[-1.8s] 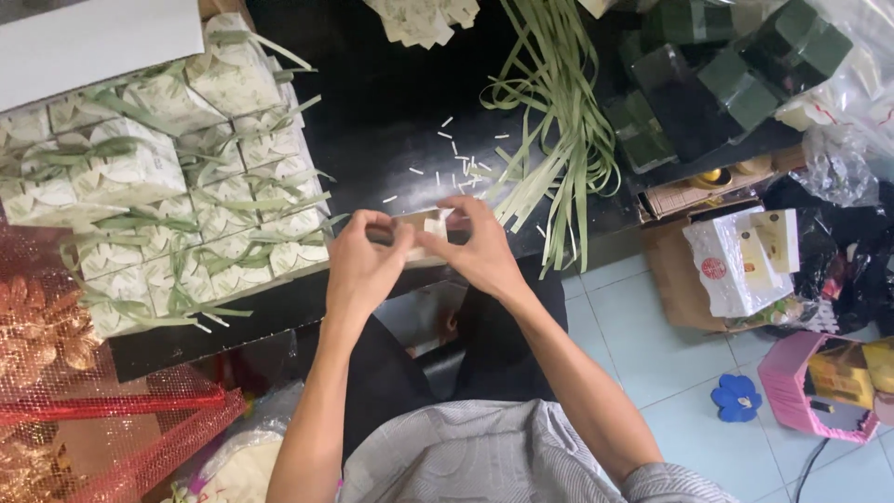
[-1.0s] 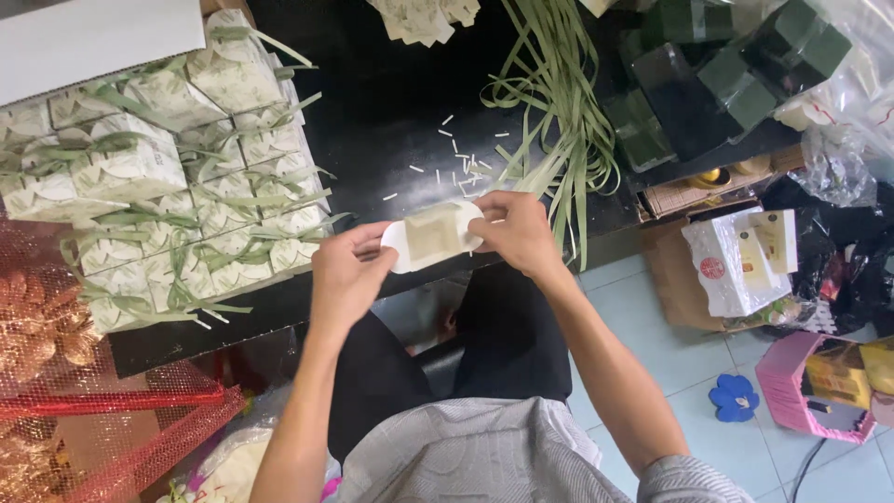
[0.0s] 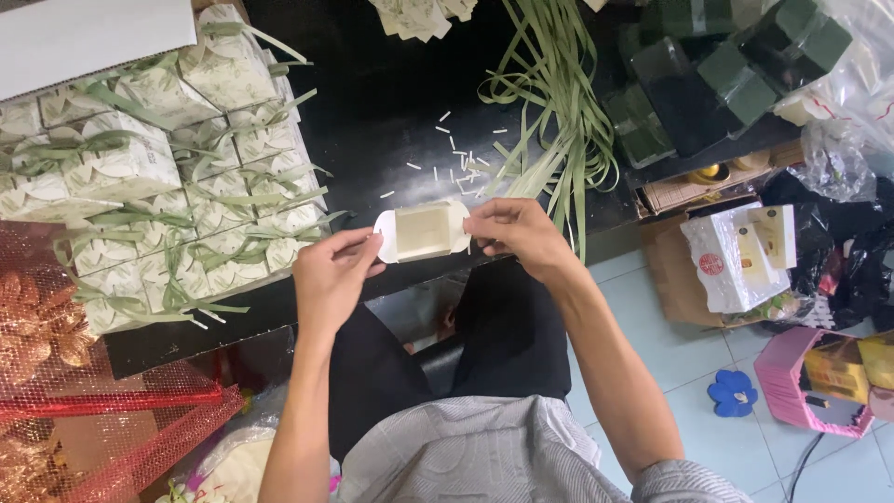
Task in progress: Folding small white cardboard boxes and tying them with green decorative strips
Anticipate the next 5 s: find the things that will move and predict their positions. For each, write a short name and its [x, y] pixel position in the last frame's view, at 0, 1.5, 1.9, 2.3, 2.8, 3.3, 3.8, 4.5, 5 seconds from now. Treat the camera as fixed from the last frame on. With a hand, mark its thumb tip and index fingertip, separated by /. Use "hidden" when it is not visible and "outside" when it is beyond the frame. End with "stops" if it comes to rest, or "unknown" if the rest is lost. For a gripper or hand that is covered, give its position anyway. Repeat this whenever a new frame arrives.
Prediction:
small white leaf-patterned box: [422, 231] [414, 190] [421, 204] [433, 224] [438, 232] [426, 218] [428, 222] [424, 204] [421, 203]
small plastic-wrapped treat: hidden hidden hidden hidden hidden hidden hidden [417, 162] [415, 202]
left hand: [381, 243]/[377, 234] [348, 192]/[335, 213] outside outside [38, 36]/[46, 51] outside outside/[50, 29] [416, 205]/[439, 168] [388, 192]/[412, 174]
right hand: [468, 228]/[468, 223] [398, 234]/[448, 148] [408, 239]/[438, 167] [431, 253]/[446, 197] [433, 249]/[448, 201] [420, 240]/[440, 187] [424, 242]/[441, 197] [403, 237]/[423, 184] [401, 238]/[428, 166]

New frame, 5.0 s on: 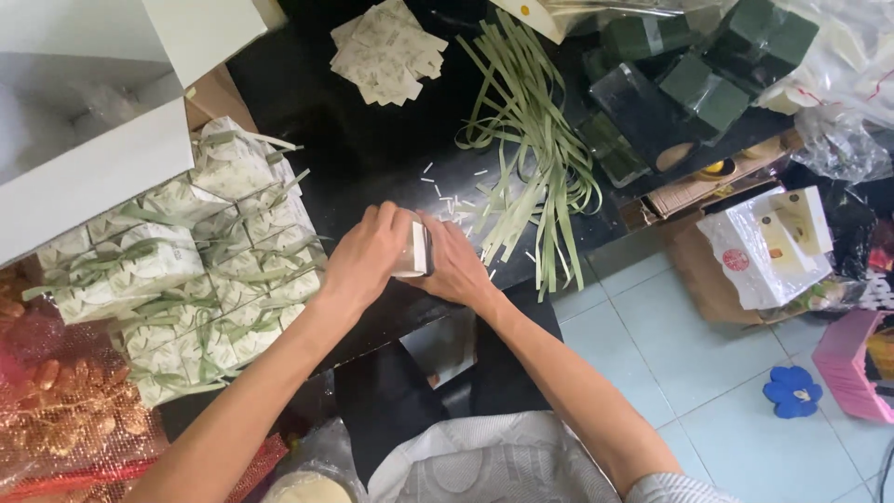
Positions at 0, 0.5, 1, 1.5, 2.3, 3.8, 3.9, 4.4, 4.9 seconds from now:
small white leaf-patterned box: [413, 249] [404, 249] [376, 281] [380, 283] [376, 298] [375, 286] [375, 287] [370, 290] [370, 300]
green ribbon strip: hidden hidden hidden hidden [488, 207] [422, 236] [422, 236] [421, 237] [400, 238]
left hand: [379, 245]/[397, 227] [380, 255]/[387, 245] [393, 258]/[379, 231] [399, 262]/[400, 242] [396, 278]/[385, 246] [401, 249]/[402, 232] [400, 248]/[401, 232] [401, 248]/[404, 235] [393, 244]/[391, 241]
right hand: [400, 283]/[415, 214] [399, 278]/[415, 232] [407, 255]/[410, 216] [416, 259]/[407, 245] [468, 204]/[467, 202] [421, 236]/[420, 235] [420, 235]/[419, 236] [421, 238]/[422, 239] [401, 236]/[397, 218]

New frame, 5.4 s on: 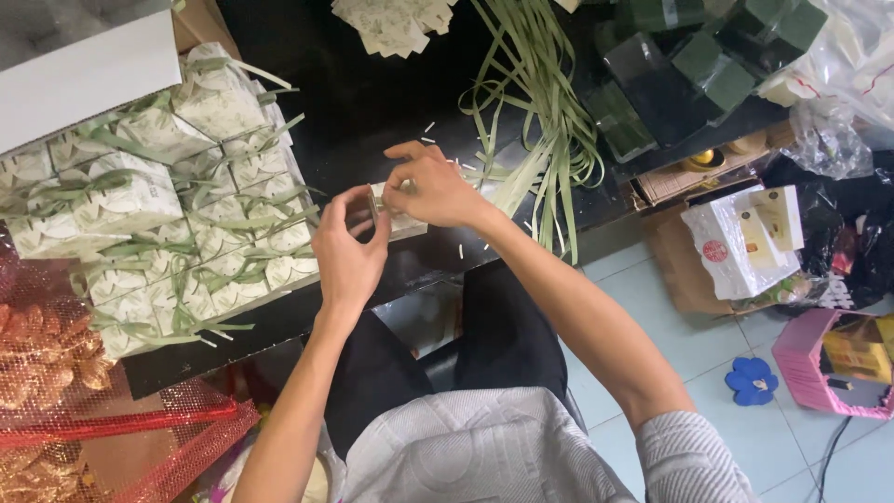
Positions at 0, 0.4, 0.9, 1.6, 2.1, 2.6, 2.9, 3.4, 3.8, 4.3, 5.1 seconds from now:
small white leaf-patterned box: [400, 211] [387, 214] [371, 230] [371, 230] [371, 230] [371, 230] [371, 230] [371, 230] [371, 230] [371, 230] [340, 228]
green ribbon strip: [381, 201] [381, 203] [388, 200] [400, 200] [349, 173] [311, 173] [313, 164] [370, 181] [363, 196] [373, 213] [371, 214]
left hand: [386, 213]/[366, 185] [387, 214]/[371, 189] [359, 207]/[359, 205] [285, 172]/[291, 172] [273, 153]/[284, 154] [272, 154]/[279, 147] [294, 166]/[314, 169] [365, 218]/[347, 158] [344, 212]/[351, 211] [277, 266]/[287, 283] [365, 225]/[359, 220]
right hand: [388, 201]/[391, 200] [388, 200]/[383, 202] [404, 175]/[398, 165] [451, 172]/[418, 168] [374, 173]/[370, 163] [325, 208]/[318, 203] [331, 189]/[327, 183] [388, 193]/[387, 191] [382, 182]/[384, 175] [451, 194]/[451, 194] [383, 211]/[384, 205]

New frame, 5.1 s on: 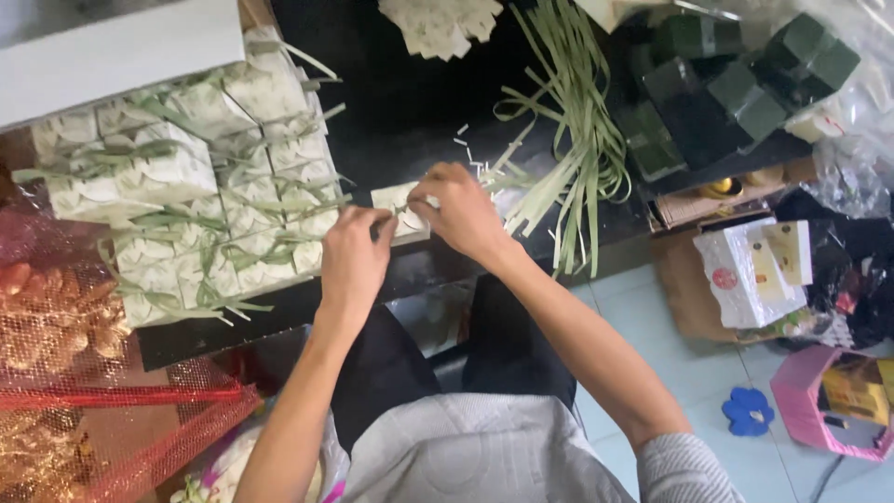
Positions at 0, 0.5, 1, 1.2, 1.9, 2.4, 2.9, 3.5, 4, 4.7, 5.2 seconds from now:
small white leaf-patterned box: [401, 214] [400, 215] [395, 224] [397, 230] [400, 233] [398, 234] [399, 233] [396, 229] [396, 231] [387, 227] [375, 210]
green ribbon strip: [400, 210] [400, 213] [405, 216] [401, 222] [395, 196] [396, 204] [390, 219] [389, 230] [384, 226] [388, 223] [382, 199]
left hand: [394, 220]/[387, 215] [385, 221]/[379, 222] [389, 230]/[390, 236] [385, 217]/[387, 212] [387, 201]/[384, 193] [397, 212]/[391, 198] [384, 211]/[385, 198] [381, 223]/[387, 214] [377, 212]/[383, 203] [352, 210]/[342, 192] [390, 238]/[356, 179]
right hand: [411, 208]/[413, 202] [422, 206]/[423, 205] [425, 212]/[431, 219] [418, 210]/[416, 209] [399, 194]/[396, 185] [401, 212]/[399, 183] [402, 216]/[397, 195] [401, 208]/[401, 210] [407, 207]/[397, 218] [447, 217]/[440, 216] [628, 140]/[680, 98]

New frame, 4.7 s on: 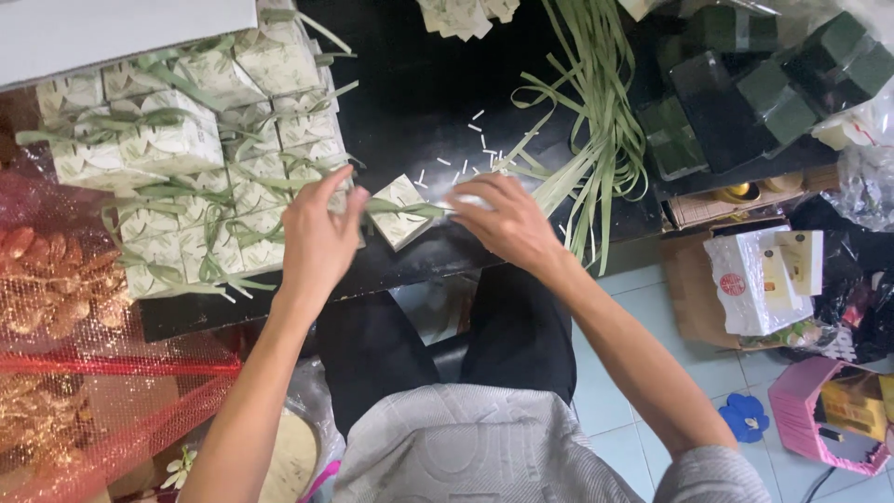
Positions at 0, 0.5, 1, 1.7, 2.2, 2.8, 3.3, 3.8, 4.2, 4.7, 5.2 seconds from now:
small white leaf-patterned box: [400, 212] [387, 194] outside [122, 104] [228, 120] [239, 121] stops
green ribbon strip: [401, 208] [395, 183] outside [127, 77] [214, 101] [231, 108] stops
small white leaf-patterned box: hidden hidden hidden hidden hidden outside outside [412, 212] [417, 257] [410, 265] [415, 267]
left hand: [365, 193]/[355, 174] [402, 225]/[370, 162] outside [184, 146]/[59, 69] [267, 124]/[187, 119] [397, 310]/[374, 298] [405, 297]/[393, 279] [443, 235]/[365, 194] [438, 260]/[372, 227] [416, 270]/[372, 238] [422, 277]/[408, 250]
right hand: [461, 206]/[453, 205] [653, 137]/[711, 95] unknown

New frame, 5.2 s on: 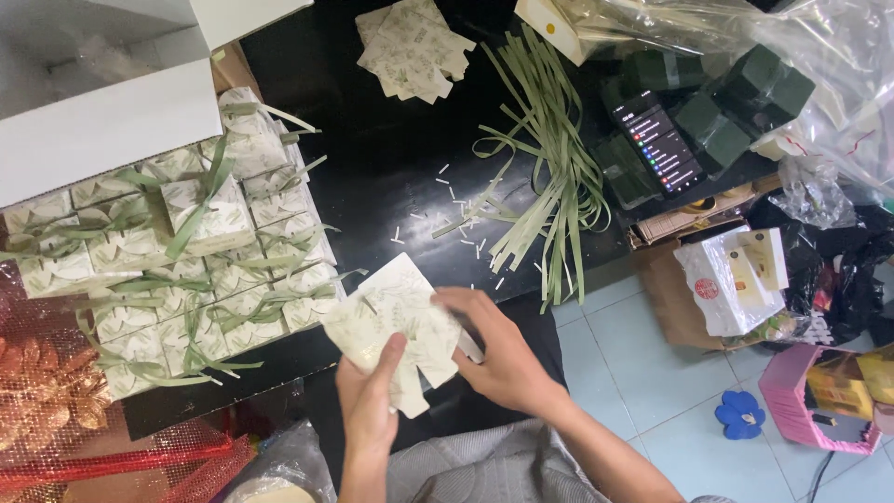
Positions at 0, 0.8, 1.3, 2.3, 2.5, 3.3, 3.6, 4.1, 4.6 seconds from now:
small white leaf-patterned box: [395, 330] [392, 337] [396, 345] [391, 363] [389, 367] [377, 386] [369, 383] [361, 393] [364, 390]
left hand: [403, 340]/[387, 310] [363, 343]/[361, 331] [376, 360]/[339, 310] [369, 369]/[355, 328] [367, 378]/[348, 330] [372, 396]/[350, 353] [362, 391]/[357, 368] [361, 403]/[345, 378] [365, 410]/[356, 386]
right hand: [461, 346]/[434, 305] [438, 317]/[425, 314] [421, 353]/[413, 297] [399, 354]/[384, 310] [394, 366]/[385, 324] [382, 384]/[359, 347] [378, 379]/[363, 331] [362, 397]/[349, 369] [367, 407]/[360, 337]

